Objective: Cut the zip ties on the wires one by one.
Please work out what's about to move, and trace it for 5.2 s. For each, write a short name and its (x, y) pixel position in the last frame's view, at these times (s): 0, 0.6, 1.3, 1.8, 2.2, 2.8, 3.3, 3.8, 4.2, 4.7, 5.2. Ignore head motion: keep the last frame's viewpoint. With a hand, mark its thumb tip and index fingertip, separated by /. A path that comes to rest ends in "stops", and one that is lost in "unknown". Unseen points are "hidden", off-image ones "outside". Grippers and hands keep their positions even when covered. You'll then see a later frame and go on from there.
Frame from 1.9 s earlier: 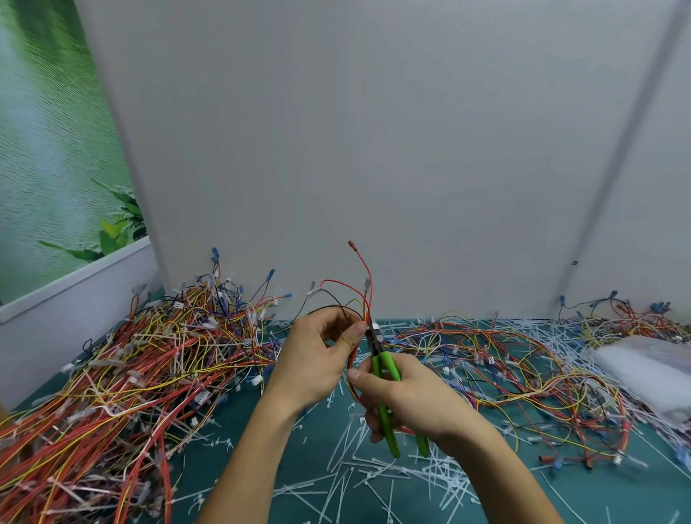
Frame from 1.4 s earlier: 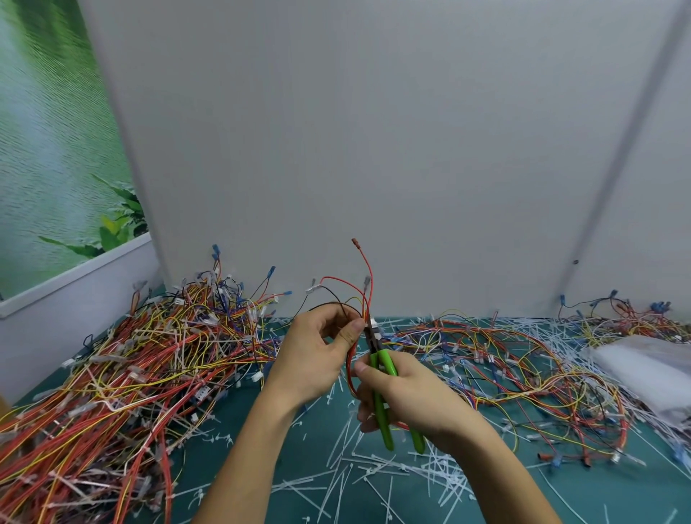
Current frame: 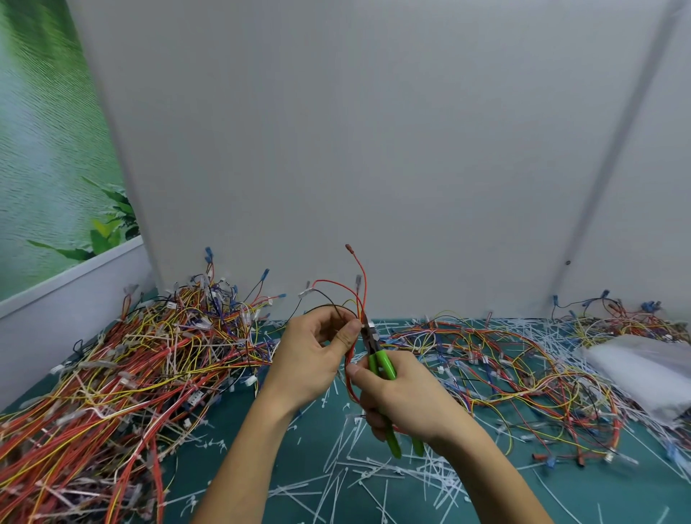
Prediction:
green-handled cutting pliers: (380, 363) (377, 362) (378, 359) (380, 361) (380, 360) (380, 359) (382, 362) (441, 329) (406, 349) (425, 328) (433, 323)
red, yellow and black wire harness: (353, 346) (349, 344) (352, 344) (349, 345) (349, 346) (352, 346) (351, 347) (347, 358) (342, 343) (378, 331) (378, 323)
left hand: (358, 323)/(360, 326) (354, 320)/(357, 320) (357, 316)/(359, 317) (355, 319)/(358, 322) (356, 318)/(357, 320) (357, 314)/(358, 317) (356, 311)/(357, 312) (337, 302)/(342, 304) (318, 294)/(324, 297) (381, 328)/(386, 335) (388, 329)/(386, 327)
right hand: (347, 366)/(362, 387) (341, 364)/(355, 386) (344, 359)/(359, 384) (344, 363)/(357, 383) (344, 361)/(359, 384) (346, 359)/(359, 383) (350, 358)/(365, 383) (403, 324)/(406, 329) (371, 370)/(378, 367) (385, 335)/(390, 338) (397, 319)/(397, 330)

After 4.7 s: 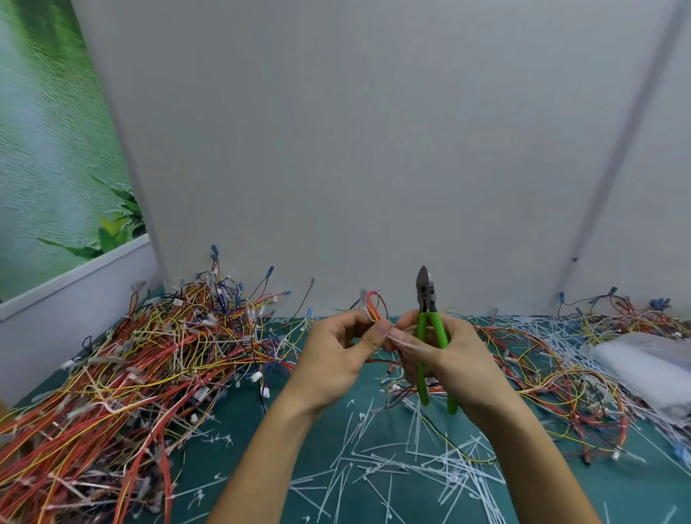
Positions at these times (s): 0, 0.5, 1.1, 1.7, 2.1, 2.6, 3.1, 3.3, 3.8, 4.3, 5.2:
green-handled cutting pliers: (430, 324) (438, 319) (433, 329) (448, 320) (490, 312) (428, 338) (398, 342) stops
red, yellow and black wire harness: (382, 327) (382, 319) (382, 325) (386, 322) (365, 338) (351, 336) (361, 334) (360, 333) (363, 336) (362, 333) (367, 336)
left hand: (386, 325)/(391, 332) (392, 326)/(390, 324) (378, 326)/(381, 322) (385, 318)/(385, 317) (358, 305)/(357, 310) (337, 300)/(340, 300) (351, 300)/(349, 298) (351, 301)/(349, 298) (358, 304)/(355, 303) (360, 302)/(356, 305) (368, 308)/(367, 307)
right hand: (390, 332)/(395, 334) (402, 316)/(402, 326) (396, 324)/(392, 327) (409, 312)/(403, 323) (457, 301)/(452, 310) (414, 352)/(395, 339) (395, 354)/(362, 343) (389, 351)/(368, 343) (392, 351)/(365, 342) (381, 347)/(361, 351) (375, 340)/(375, 359)

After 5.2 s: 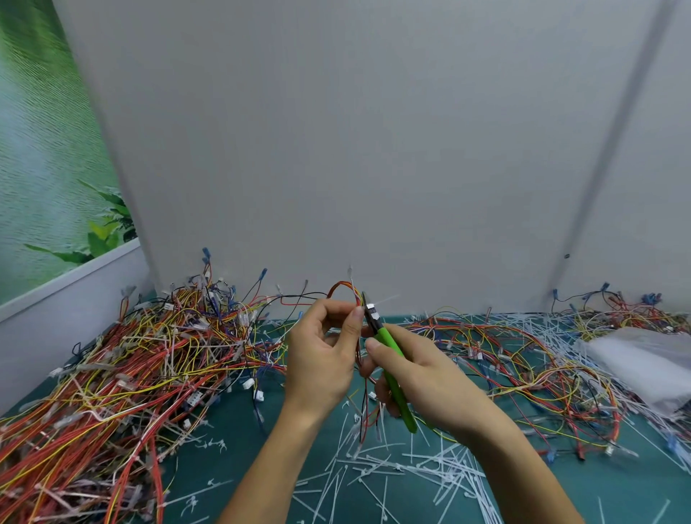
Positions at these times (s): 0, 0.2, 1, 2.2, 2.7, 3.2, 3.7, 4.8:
right hand: (366, 342)/(366, 361) (366, 337)/(368, 354) (363, 342)/(359, 352) (368, 348)/(367, 361) (379, 359)/(362, 354) (370, 354)/(358, 339) (368, 355)/(359, 338) (376, 346)/(377, 366)

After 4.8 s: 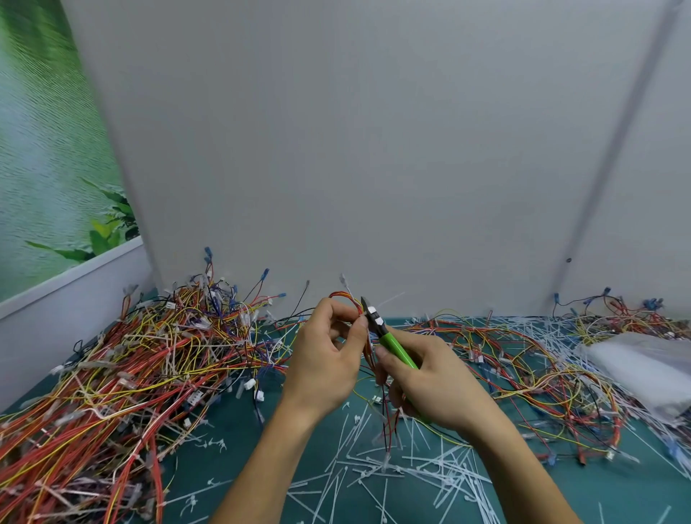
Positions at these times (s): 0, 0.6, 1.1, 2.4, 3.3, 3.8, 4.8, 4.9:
right hand: (378, 347)/(379, 368) (372, 349)/(365, 350) (376, 353)/(365, 348) (368, 359)/(359, 342) (372, 359)/(368, 353) (372, 359)/(369, 358) (364, 363)/(365, 354) (366, 362)/(365, 354)

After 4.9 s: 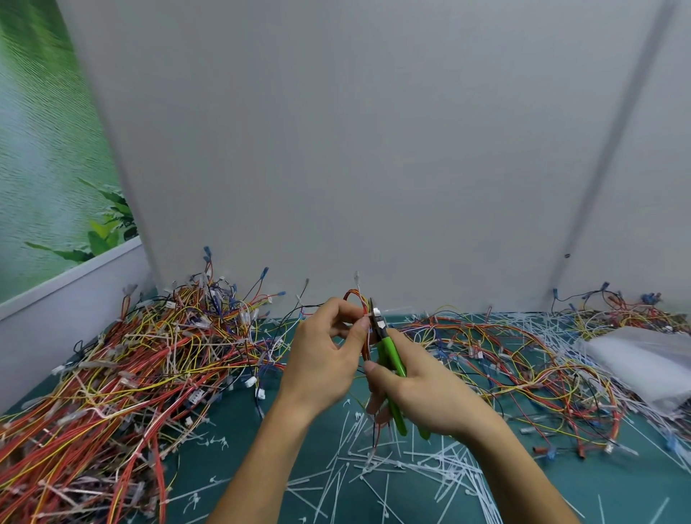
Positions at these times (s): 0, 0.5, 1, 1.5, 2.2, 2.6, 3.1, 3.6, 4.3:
right hand: (366, 359)/(365, 351) (363, 358)/(363, 348) (360, 360)/(360, 346) (361, 354)/(372, 361) (361, 355)/(361, 353) (370, 346)/(363, 351) (369, 349)/(375, 363) stops

